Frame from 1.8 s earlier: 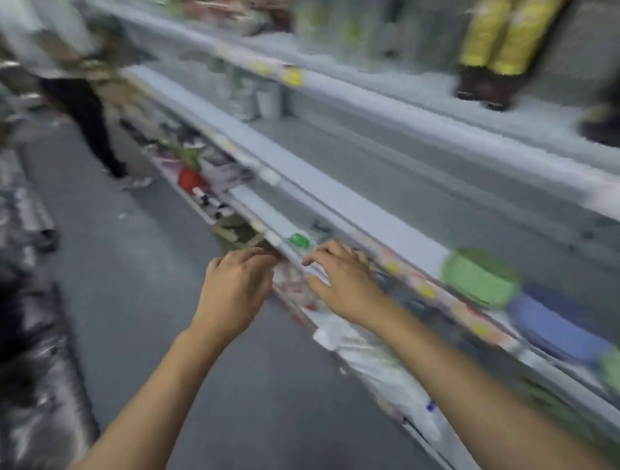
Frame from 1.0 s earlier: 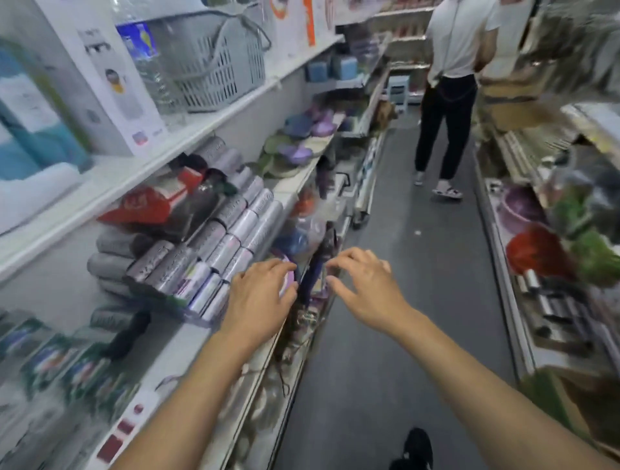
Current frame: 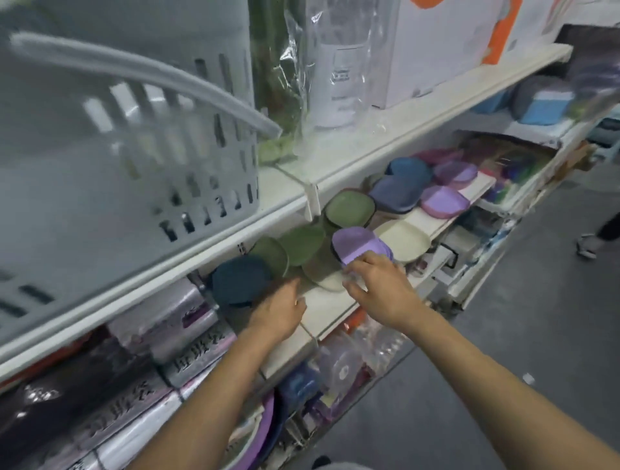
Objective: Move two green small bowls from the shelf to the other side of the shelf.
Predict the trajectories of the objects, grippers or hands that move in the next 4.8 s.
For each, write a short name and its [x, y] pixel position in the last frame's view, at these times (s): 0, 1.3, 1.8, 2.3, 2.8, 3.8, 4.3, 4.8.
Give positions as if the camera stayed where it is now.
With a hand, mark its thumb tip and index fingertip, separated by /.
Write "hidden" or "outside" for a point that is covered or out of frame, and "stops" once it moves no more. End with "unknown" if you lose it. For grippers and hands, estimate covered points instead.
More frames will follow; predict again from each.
light green small bowl: [269, 256] [278, 262] outside hidden hidden hidden hidden hidden
green small bowl: [303, 243] [315, 235] [164, 445] hidden hidden hidden hidden hidden
left hand: [302, 298]/[295, 283] [296, 283]/[297, 283] outside unknown
right hand: [346, 281]/[343, 270] [341, 254]/[339, 250] outside unknown

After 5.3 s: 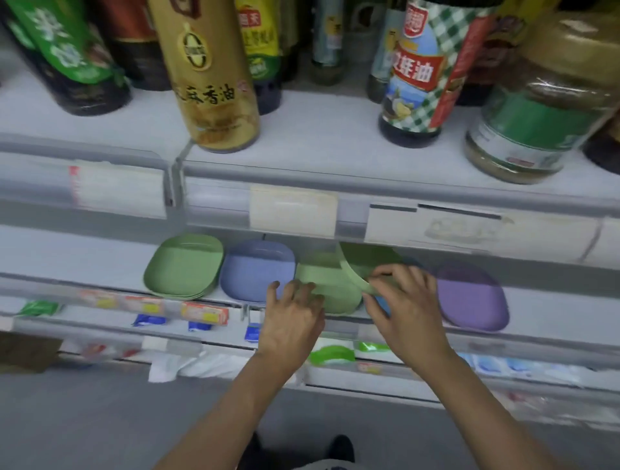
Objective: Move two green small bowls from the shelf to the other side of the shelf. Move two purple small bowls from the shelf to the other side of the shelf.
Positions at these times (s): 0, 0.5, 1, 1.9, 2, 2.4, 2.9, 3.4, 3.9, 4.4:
green small bowl: [370, 266] [206, 261] [185, 262] hidden hidden hidden hidden hidden hidden hidden
left hand: [309, 315]/[309, 310] [115, 295]/[124, 285] [89, 275]/[103, 266] outside outside unknown
right hand: [369, 293]/[369, 286] [207, 299]/[202, 290] [147, 293]/[164, 289] outside outside unknown

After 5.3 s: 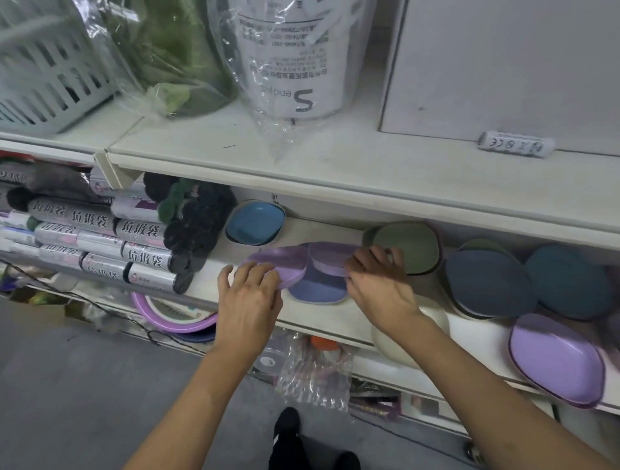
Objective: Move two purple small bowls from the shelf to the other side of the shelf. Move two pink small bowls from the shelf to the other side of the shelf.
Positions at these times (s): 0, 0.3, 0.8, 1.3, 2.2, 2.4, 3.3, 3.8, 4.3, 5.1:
purple small bowl: [276, 266] [288, 273] [26, 323] outside hidden hidden outside outside outside hidden
purple small bowl: [336, 259] [363, 259] [148, 275] outside outside outside outside hidden hidden hidden
left hand: [267, 292]/[268, 286] [286, 303]/[299, 290] [81, 354]/[92, 341] outside outside outside outside outside outside outside
right hand: [365, 280]/[360, 274] [379, 300]/[371, 290] [168, 310]/[155, 308] outside outside outside outside outside outside outside

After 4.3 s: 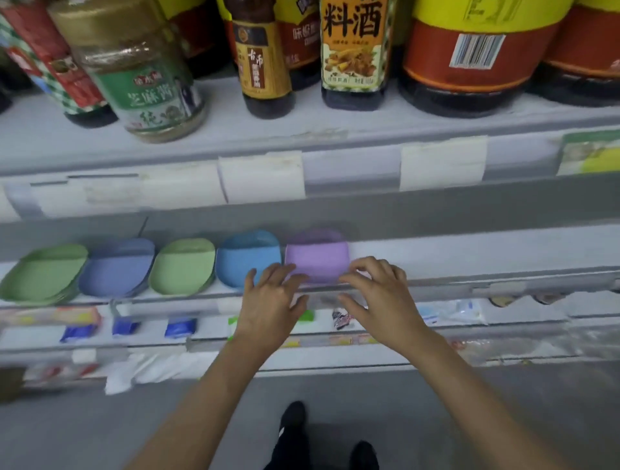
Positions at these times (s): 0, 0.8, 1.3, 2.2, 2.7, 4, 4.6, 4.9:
left hand: [300, 301]/[300, 283] outside outside unknown
right hand: [342, 294]/[341, 281] outside outside unknown

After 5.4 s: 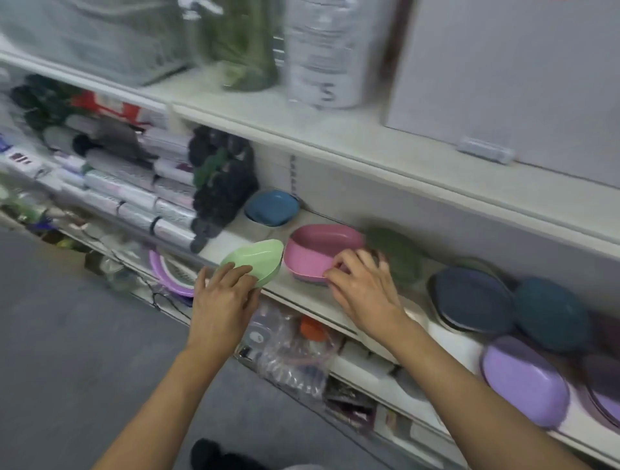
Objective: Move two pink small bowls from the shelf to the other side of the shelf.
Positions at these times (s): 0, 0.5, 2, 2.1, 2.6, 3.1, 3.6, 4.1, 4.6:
light green small bowl: [252, 263] outside outside outside outside outside outside outside outside
pink small bowl: [323, 252] outside outside outside outside outside outside outside outside
left hand: [254, 288]/[251, 285] outside outside outside outside outside outside outside outside
right hand: [336, 286]/[332, 280] outside outside outside outside outside outside outside outside

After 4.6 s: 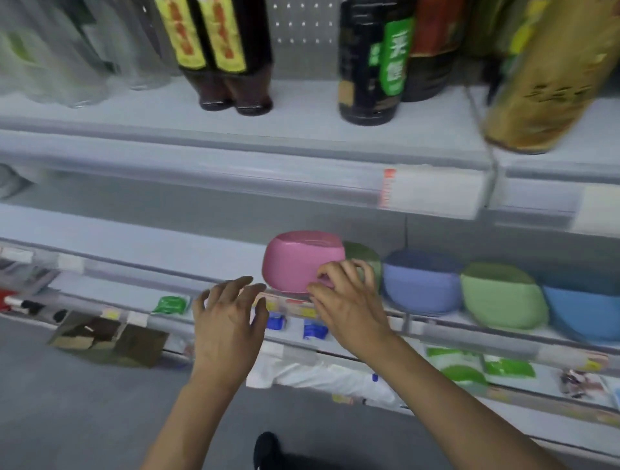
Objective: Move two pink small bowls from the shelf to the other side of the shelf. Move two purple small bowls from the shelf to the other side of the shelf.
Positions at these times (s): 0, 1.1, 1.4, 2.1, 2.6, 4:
pink small bowl: [303, 261] [271, 257] stops
left hand: [257, 302]/[259, 293] [107, 292]/[118, 277] outside unknown
right hand: [323, 296]/[318, 293] [150, 272]/[152, 266] outside outside outside outside

